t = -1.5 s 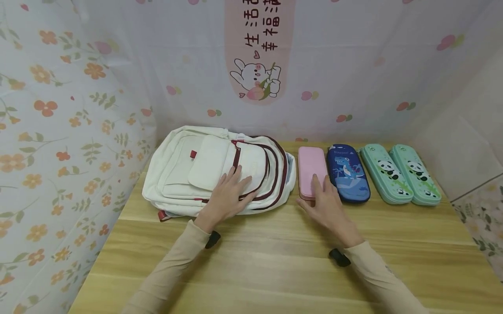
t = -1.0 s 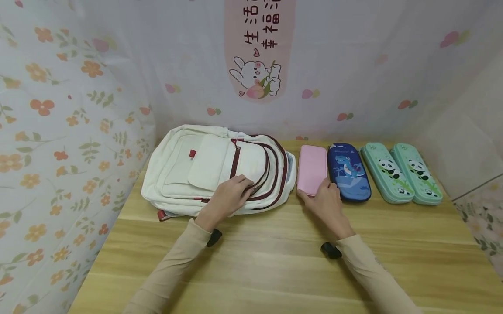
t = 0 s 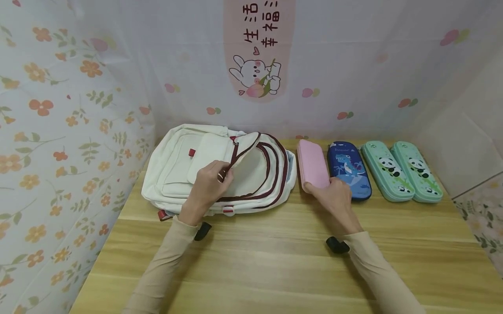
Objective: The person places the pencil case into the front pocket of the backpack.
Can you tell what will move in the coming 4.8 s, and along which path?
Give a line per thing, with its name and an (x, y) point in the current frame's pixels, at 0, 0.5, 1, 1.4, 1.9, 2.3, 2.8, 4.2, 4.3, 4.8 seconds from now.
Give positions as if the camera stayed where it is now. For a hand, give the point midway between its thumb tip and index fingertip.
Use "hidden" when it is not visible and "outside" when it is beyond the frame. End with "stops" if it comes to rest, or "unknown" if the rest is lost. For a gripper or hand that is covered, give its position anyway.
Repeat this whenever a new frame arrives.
pink pencil case: (313, 166) (298, 160) (260, 170) (245, 174) (235, 178) (231, 180) (232, 181) stops
left hand: (233, 169) (224, 164) (217, 164) (217, 164) (218, 165) (215, 165) (214, 166) (215, 174) stops
right hand: (320, 186) (307, 177) (278, 177) (264, 175) (249, 177) (241, 180) (239, 181) (331, 165) (338, 167) (355, 180)

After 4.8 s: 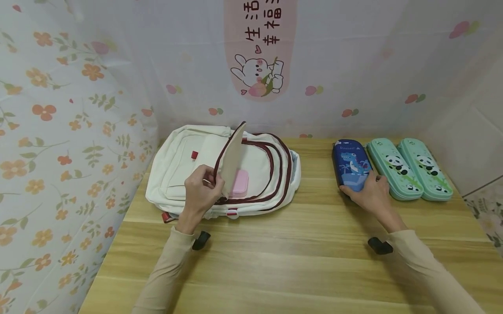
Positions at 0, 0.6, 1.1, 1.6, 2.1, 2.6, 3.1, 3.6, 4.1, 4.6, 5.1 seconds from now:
blue dinosaur pencil case: (353, 167) (354, 167) (357, 168) (349, 161) (313, 162) (281, 166) (266, 158) (254, 155) (249, 156) (247, 156) (245, 157)
right hand: (361, 179) (366, 186) (373, 182) (367, 176) (333, 171) (302, 171) (289, 158) (279, 153) (270, 154) (265, 155) (258, 156)

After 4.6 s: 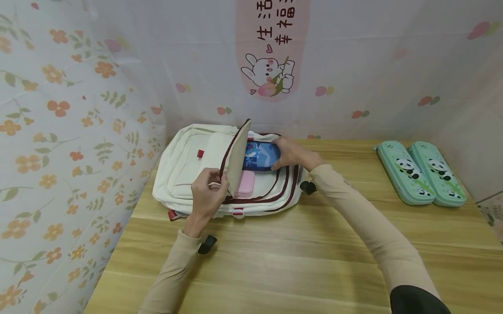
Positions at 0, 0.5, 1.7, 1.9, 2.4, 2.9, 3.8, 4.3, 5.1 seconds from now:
blue dinosaur pencil case: (256, 156) (253, 157) (266, 158) stops
green panda pencil case: (406, 173) (406, 173) (406, 173) (406, 173) (406, 173) (406, 173) (406, 173) (406, 171) (385, 155)
left hand: (225, 177) (225, 177) (229, 180) (232, 181) (236, 182) stops
right hand: (273, 155) (266, 156) (285, 152) (297, 154) (331, 152) (369, 160) (414, 183) (417, 192) (399, 172)

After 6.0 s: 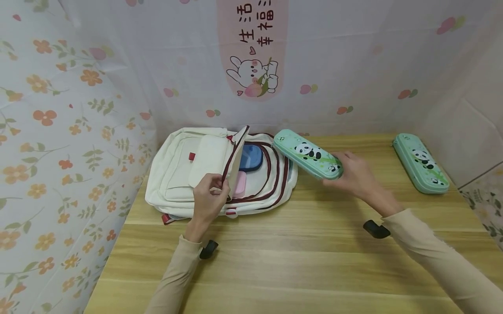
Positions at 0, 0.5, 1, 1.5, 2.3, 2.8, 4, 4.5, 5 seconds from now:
green panda pencil case: (308, 155) (282, 172) (271, 173) (262, 169) (246, 170) (243, 170) (248, 172) stops
left hand: (226, 181) (226, 181) (224, 174) (224, 171) (226, 170) (227, 171) (224, 176) stops
right hand: (330, 168) (307, 180) (299, 174) (290, 168) (264, 168) (253, 169) (298, 160) (342, 159) (391, 162)

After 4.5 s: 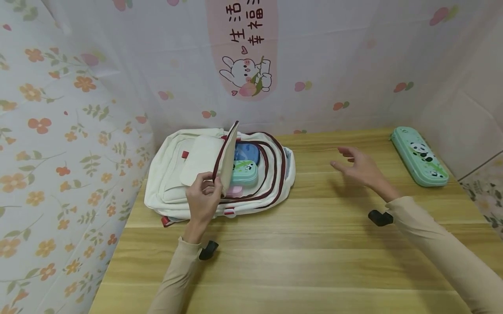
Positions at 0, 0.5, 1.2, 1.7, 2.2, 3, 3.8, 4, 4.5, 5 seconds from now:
green panda pencil case: (420, 156) (420, 156) (418, 156) (418, 155) (415, 155) (371, 145) (306, 150) (293, 150) (271, 150) (266, 148)
right hand: (338, 156) (389, 158) (425, 168) (433, 171) (435, 173) (394, 160) (333, 159) (321, 158) (300, 151) (296, 146)

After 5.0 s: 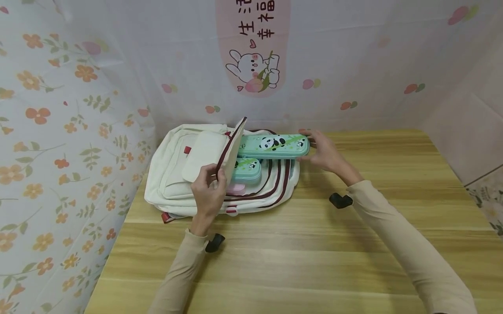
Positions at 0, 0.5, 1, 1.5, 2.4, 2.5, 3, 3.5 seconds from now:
green panda pencil case: (272, 147) (267, 145) (262, 145) (260, 147) (257, 149) (254, 149) (249, 148) (250, 149)
right hand: (302, 146) (296, 143) (290, 145) (287, 146) (279, 149) (273, 148) (257, 146) (266, 147)

